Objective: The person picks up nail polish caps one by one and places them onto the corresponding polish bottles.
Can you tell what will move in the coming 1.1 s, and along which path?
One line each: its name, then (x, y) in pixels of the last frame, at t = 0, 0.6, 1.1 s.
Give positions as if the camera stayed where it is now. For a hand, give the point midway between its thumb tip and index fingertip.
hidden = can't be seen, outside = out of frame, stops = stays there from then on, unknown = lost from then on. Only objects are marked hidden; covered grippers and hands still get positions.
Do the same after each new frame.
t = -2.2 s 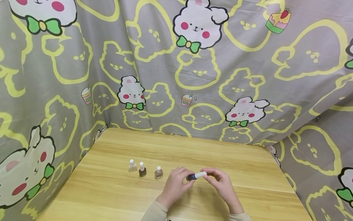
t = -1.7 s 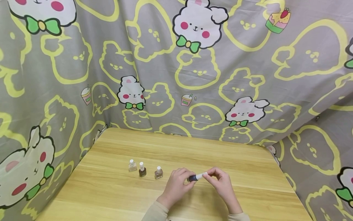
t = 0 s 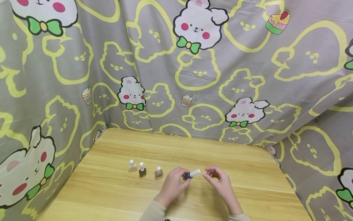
white nail polish cap: (195, 173) (187, 169) (182, 170)
left hand: (190, 178) (184, 177) (181, 178)
right hand: (206, 174) (211, 172) (215, 172)

